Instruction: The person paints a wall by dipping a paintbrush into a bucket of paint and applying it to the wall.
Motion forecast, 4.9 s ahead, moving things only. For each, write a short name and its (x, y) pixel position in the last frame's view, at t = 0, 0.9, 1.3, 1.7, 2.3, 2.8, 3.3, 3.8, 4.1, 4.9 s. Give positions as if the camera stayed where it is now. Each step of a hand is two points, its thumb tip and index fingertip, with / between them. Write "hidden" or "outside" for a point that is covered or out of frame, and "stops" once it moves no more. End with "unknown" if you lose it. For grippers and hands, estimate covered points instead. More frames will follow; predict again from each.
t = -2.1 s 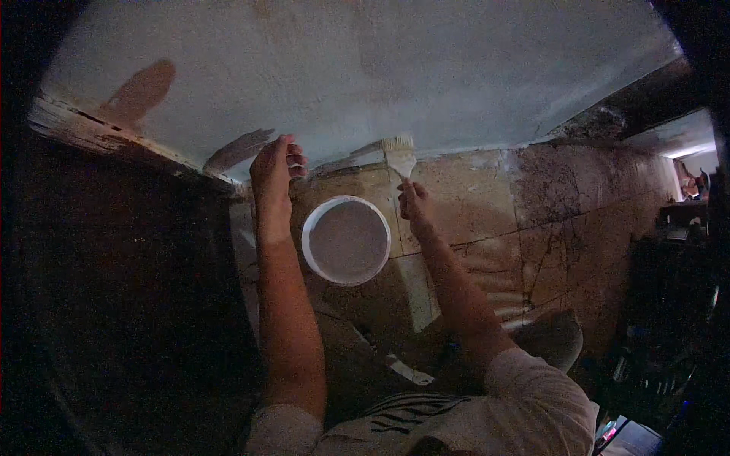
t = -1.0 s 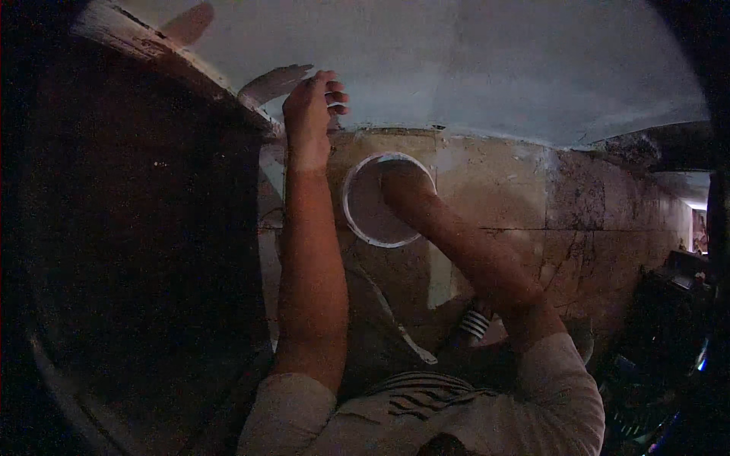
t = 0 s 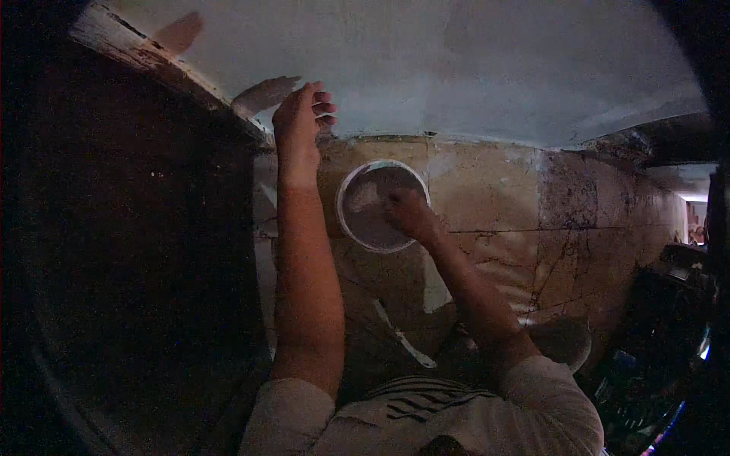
wide paintbrush with pale handle: (375, 198) (399, 214) (417, 171) (434, 92) outside (426, 125) hidden (421, 112) (412, 144) (434, 133)
left hand: (311, 87)/(320, 88) (301, 88)/(308, 87) (301, 89)/(307, 89) (300, 89)/(306, 89) (297, 92)/(305, 92) (300, 91)/(308, 92) (300, 92)/(310, 92) (297, 92)/(305, 93) (299, 97)/(305, 98) (322, 88)/(330, 91)
right hand: (383, 200)/(387, 202) (427, 236)/(414, 229) (432, 196)/(423, 185) (449, 110)/(434, 116) (498, 30)/(477, 31) (430, 141)/(423, 146) unknown

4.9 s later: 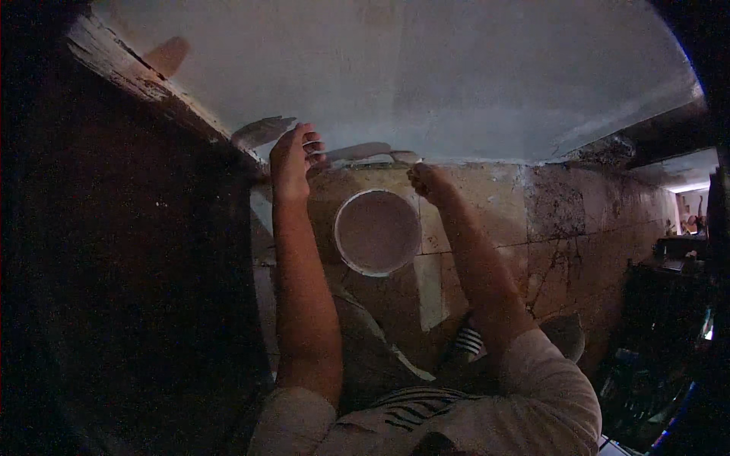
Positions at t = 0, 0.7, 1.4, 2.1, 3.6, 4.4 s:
wide paintbrush with pale handle: (411, 161) (398, 138) (416, 157) (391, 161) (394, 133) (397, 160)
left hand: (304, 127)/(312, 129) (284, 138)/(292, 140) (304, 129)/(311, 130) (298, 127)/(305, 129) (286, 133)/(296, 134) (285, 134)/(293, 136)
right hand: (411, 173)/(409, 177) (410, 150)/(401, 159) (422, 163)/(417, 172) (393, 172)/(396, 177) (387, 149)/(388, 156) (410, 175)/(404, 188)

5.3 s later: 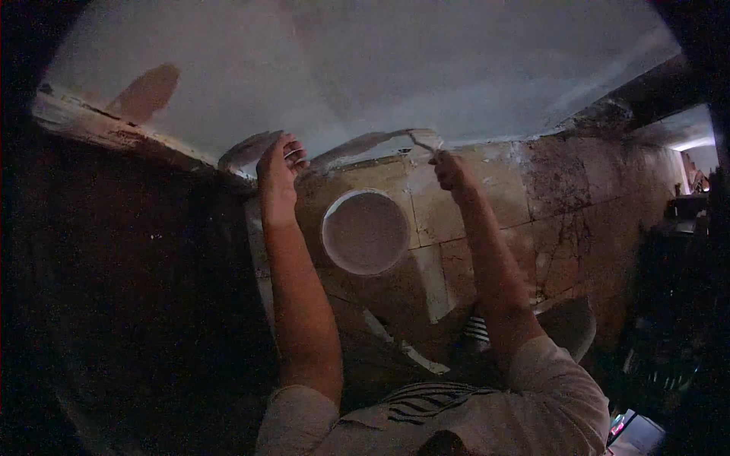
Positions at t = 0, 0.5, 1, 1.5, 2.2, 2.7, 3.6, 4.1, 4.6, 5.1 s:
wide paintbrush with pale handle: (430, 144) (373, 162) (449, 157) (386, 164) (488, 150) (427, 157) (366, 155) (295, 39) (374, 227) (362, 221)
left hand: (284, 139)/(291, 139) (278, 143)/(285, 141) (266, 146)/(275, 146) (265, 148)/(272, 148) (280, 139)/(288, 139) (292, 134)/(298, 134) (280, 136)/(288, 135) (272, 142)/(279, 142) (262, 144)/(269, 143) (260, 146)/(267, 143)
right hand: (438, 153)/(433, 165) (390, 175)/(390, 169) (453, 172)/(453, 171) (401, 179)/(402, 172) (480, 161)/(483, 164) (429, 163)/(424, 173) (374, 150)/(374, 158) (318, 83)/(302, 91) (410, 231)/(404, 219) (371, 242)/(370, 233)

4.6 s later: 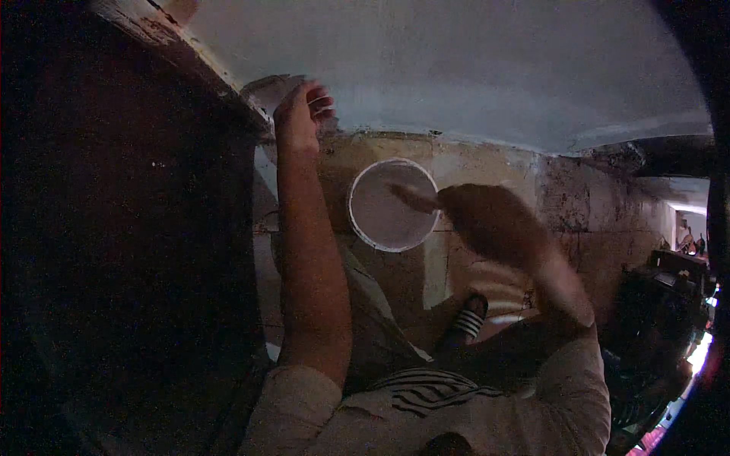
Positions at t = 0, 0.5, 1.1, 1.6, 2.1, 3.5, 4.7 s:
wide paintbrush with pale handle: (420, 202) (388, 194) (392, 194) (375, 192) (390, 203) (418, 217) outside
left hand: (308, 87)/(314, 89) (307, 88)/(314, 88) (305, 87)/(313, 87) (306, 89)/(312, 88) (321, 82)/(327, 82) (407, 148)/(417, 143) (263, 133)/(292, 129)
right hand: (457, 214)/(452, 201) (393, 217)/(392, 208) (405, 206)/(404, 195) (385, 203)/(387, 196) (410, 216)/(406, 221) (442, 244)/(430, 236) (419, 47)/(401, 53)

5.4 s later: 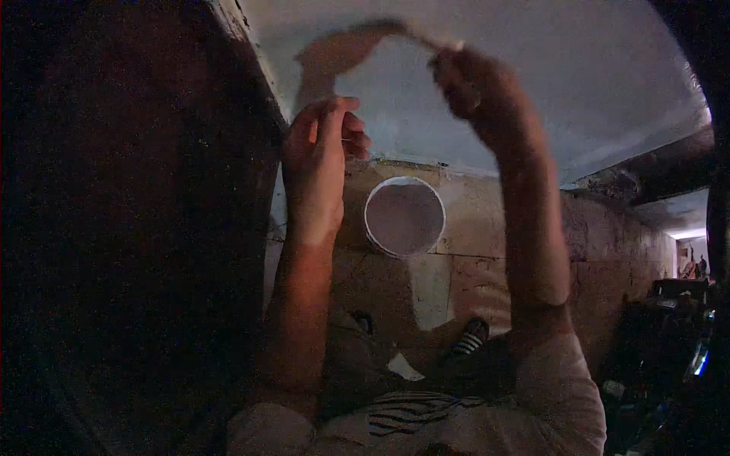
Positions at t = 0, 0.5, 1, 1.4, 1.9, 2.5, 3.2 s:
wide paintbrush with pale handle: (439, 44) (422, 127) (433, 123) (443, 121) (449, 70) (424, 24) (372, 136)
left hand: (349, 101)/(364, 107) (351, 100)/(367, 108) (346, 107)/(359, 113) (354, 106)/(369, 113) (340, 107)/(356, 111) (326, 110)/(343, 115) (315, 112)/(334, 113)
right hand: (452, 69)/(445, 78) (418, 144)/(418, 140) outside (449, 122)/(442, 130) (451, 104)/(439, 99) (412, 35)/(403, 52) (367, 146)/(366, 160)

